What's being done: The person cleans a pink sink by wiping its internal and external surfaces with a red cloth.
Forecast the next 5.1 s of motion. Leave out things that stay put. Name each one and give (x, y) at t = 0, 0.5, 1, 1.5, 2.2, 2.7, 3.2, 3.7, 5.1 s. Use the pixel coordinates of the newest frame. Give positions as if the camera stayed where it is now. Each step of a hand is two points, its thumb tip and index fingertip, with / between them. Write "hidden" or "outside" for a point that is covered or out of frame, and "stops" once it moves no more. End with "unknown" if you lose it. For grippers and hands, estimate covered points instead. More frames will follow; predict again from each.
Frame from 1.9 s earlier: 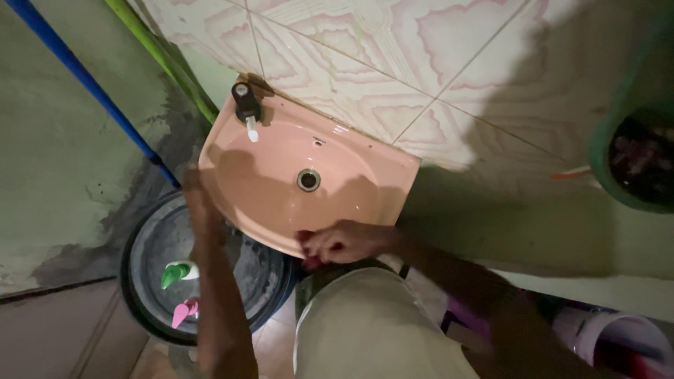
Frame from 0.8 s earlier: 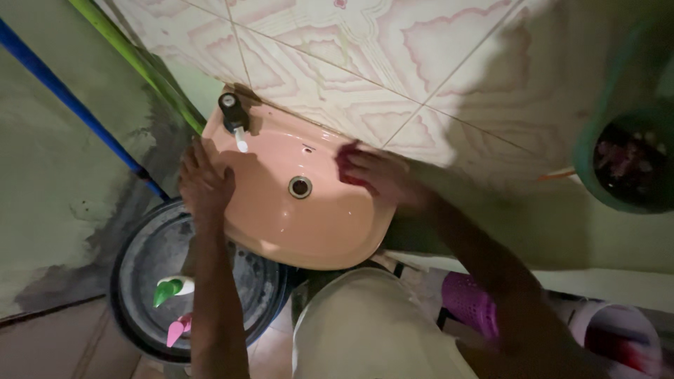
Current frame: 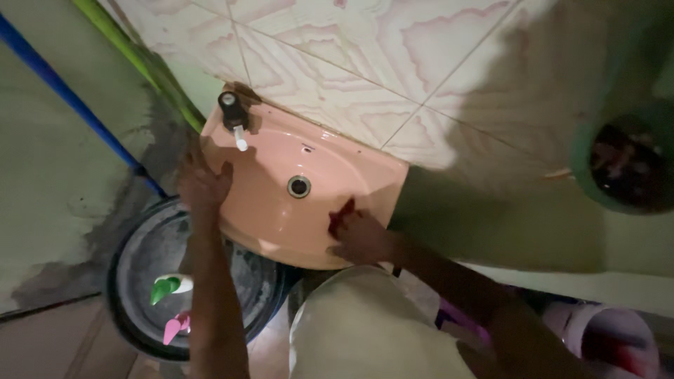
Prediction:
red cloth: (341, 219) (258, 149) (204, 133) (295, 245) (251, 117) (356, 214) (231, 173) (225, 177) (340, 163)
left hand: (229, 164)/(193, 136) (194, 157)/(190, 149) (163, 167)/(146, 155) (154, 173)/(146, 157) (227, 164)/(190, 138) (230, 163)/(192, 136) (212, 161)/(193, 148) (183, 150)/(183, 140) (194, 153)/(189, 144)
right hand: (330, 254)/(330, 233) (229, 201)/(218, 175) (201, 172)/(195, 141) (313, 259)/(300, 255) (266, 144)/(244, 121) (366, 231)/(358, 227) (245, 189)/(243, 171) (249, 218)/(233, 194) (356, 184)/(338, 169)

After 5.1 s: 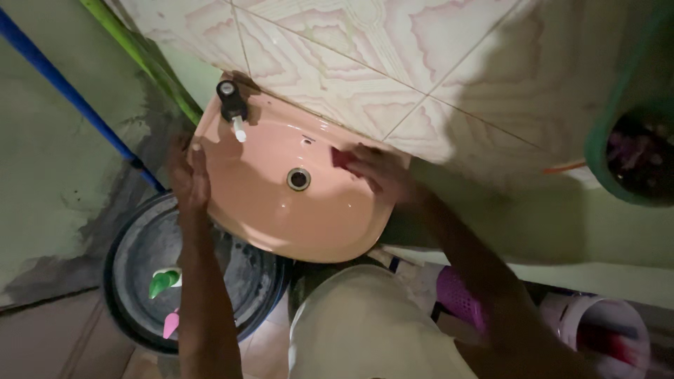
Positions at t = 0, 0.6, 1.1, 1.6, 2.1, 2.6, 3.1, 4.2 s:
red cloth: (344, 159) (334, 194) (275, 197) (248, 92) (372, 157) (274, 219) (223, 169) (209, 164)
left hand: (196, 143)/(191, 133) (201, 144)/(195, 133) (193, 148)/(191, 135) (195, 147)/(189, 135) (194, 147)/(185, 134) (263, 195)/(257, 178) (210, 156)/(212, 148) (219, 168)/(189, 148)
right hand: (360, 180)/(342, 165) (319, 225)/(309, 212) (275, 191)/(262, 183) (256, 124)/(253, 109) (362, 161)/(361, 155) (271, 223)/(261, 210) (334, 180)/(321, 153) (329, 138)/(314, 121)

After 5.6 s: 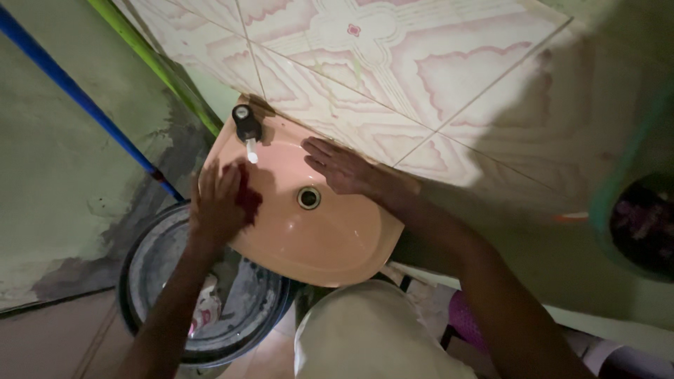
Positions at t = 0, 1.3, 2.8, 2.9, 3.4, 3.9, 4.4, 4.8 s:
red cloth: (244, 196) (218, 181) (281, 152) (270, 146) (348, 207) (277, 235) (219, 175) (214, 220)
left hand: (244, 210)/(238, 175) (226, 247)/(199, 229) (196, 175)/(197, 166) (196, 176)/(197, 166) (220, 175)/(211, 157) (239, 191)/(228, 156) (179, 188)/(162, 173) (157, 192)/(162, 172)
right hand: (329, 173)/(308, 157) (225, 211)/(222, 187) (289, 171)/(273, 160) (275, 163)/(261, 158) (353, 217)/(347, 203) (287, 246)/(285, 241) (219, 192)/(221, 169) (227, 230)/(216, 227)

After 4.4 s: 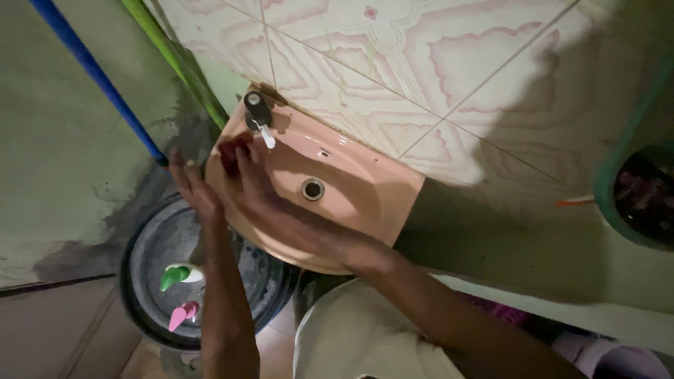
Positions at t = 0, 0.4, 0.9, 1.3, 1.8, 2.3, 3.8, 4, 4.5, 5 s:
red cloth: (234, 154) (228, 198) (369, 160) (292, 128) (255, 126) (265, 91) (283, 120) (249, 102) (266, 142) (226, 93)
left hand: (192, 166)/(176, 151) (170, 169)/(174, 150) (195, 163)/(186, 149) (236, 161)/(224, 141) (261, 169)/(245, 144) (260, 170)/(246, 148) (260, 170)/(250, 152) (259, 167)/(248, 151) (258, 170)/(249, 150) (256, 166)/(243, 150)
right hand: (233, 172)/(236, 148) (241, 209)/(230, 206) (368, 189)/(360, 180) (303, 133)/(291, 124) (273, 141)/(258, 126) (249, 126)/(249, 118) (293, 115)/(286, 107) (262, 108)/(263, 95) (278, 143)/(269, 127) (241, 128)/(238, 114)

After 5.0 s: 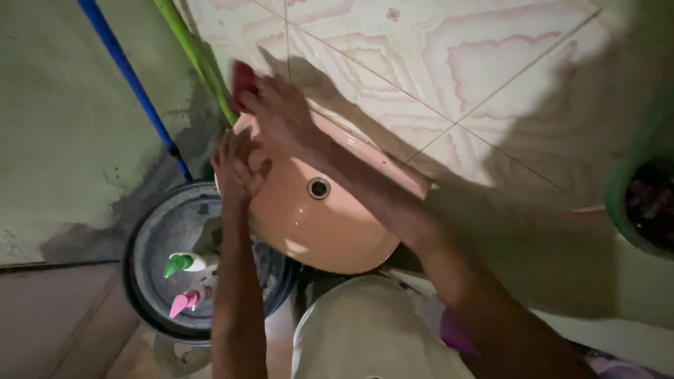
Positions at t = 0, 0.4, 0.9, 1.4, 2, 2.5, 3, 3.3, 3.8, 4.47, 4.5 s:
red cloth: (244, 85) (277, 87) (281, 167) (284, 128) (277, 79) (280, 111) (283, 92) (270, 88) (258, 74) (284, 128) (287, 129)
left hand: (266, 160)/(255, 143) (255, 158)/(235, 127) (255, 156)/(240, 128) (260, 161)/(256, 129) (256, 155)/(231, 128) (256, 154)/(233, 127) (254, 153)/(233, 128) (252, 150)/(230, 128) stops
right hand: (256, 120)/(254, 107) (272, 130)/(272, 116) (293, 164)/(288, 160) (286, 135)/(279, 117) (241, 99)/(242, 93) (252, 94)/(262, 89) (259, 117)/(260, 116) (254, 127)/(261, 129) (258, 75)/(258, 88) (286, 124)/(280, 107) (287, 130)/(280, 114)

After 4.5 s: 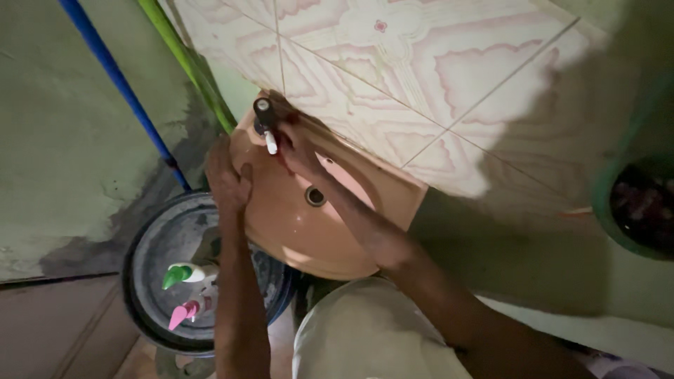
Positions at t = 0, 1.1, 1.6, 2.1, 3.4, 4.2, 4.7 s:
red cloth: (283, 138) (256, 110) (287, 143) (281, 149) (232, 101) (266, 96) (282, 101)
left hand: (249, 159)/(226, 134) (243, 160)/(225, 138) (245, 160)/(223, 138) (245, 162)/(222, 140) (248, 123)/(244, 106) (270, 106)/(272, 93) (274, 129)/(284, 102)
right hand: (283, 139)/(276, 123) (246, 148)/(250, 145) (293, 138)/(283, 128) (286, 135)/(278, 121) (321, 143)/(315, 135) (321, 152)/(313, 139) (324, 151)/(314, 137)

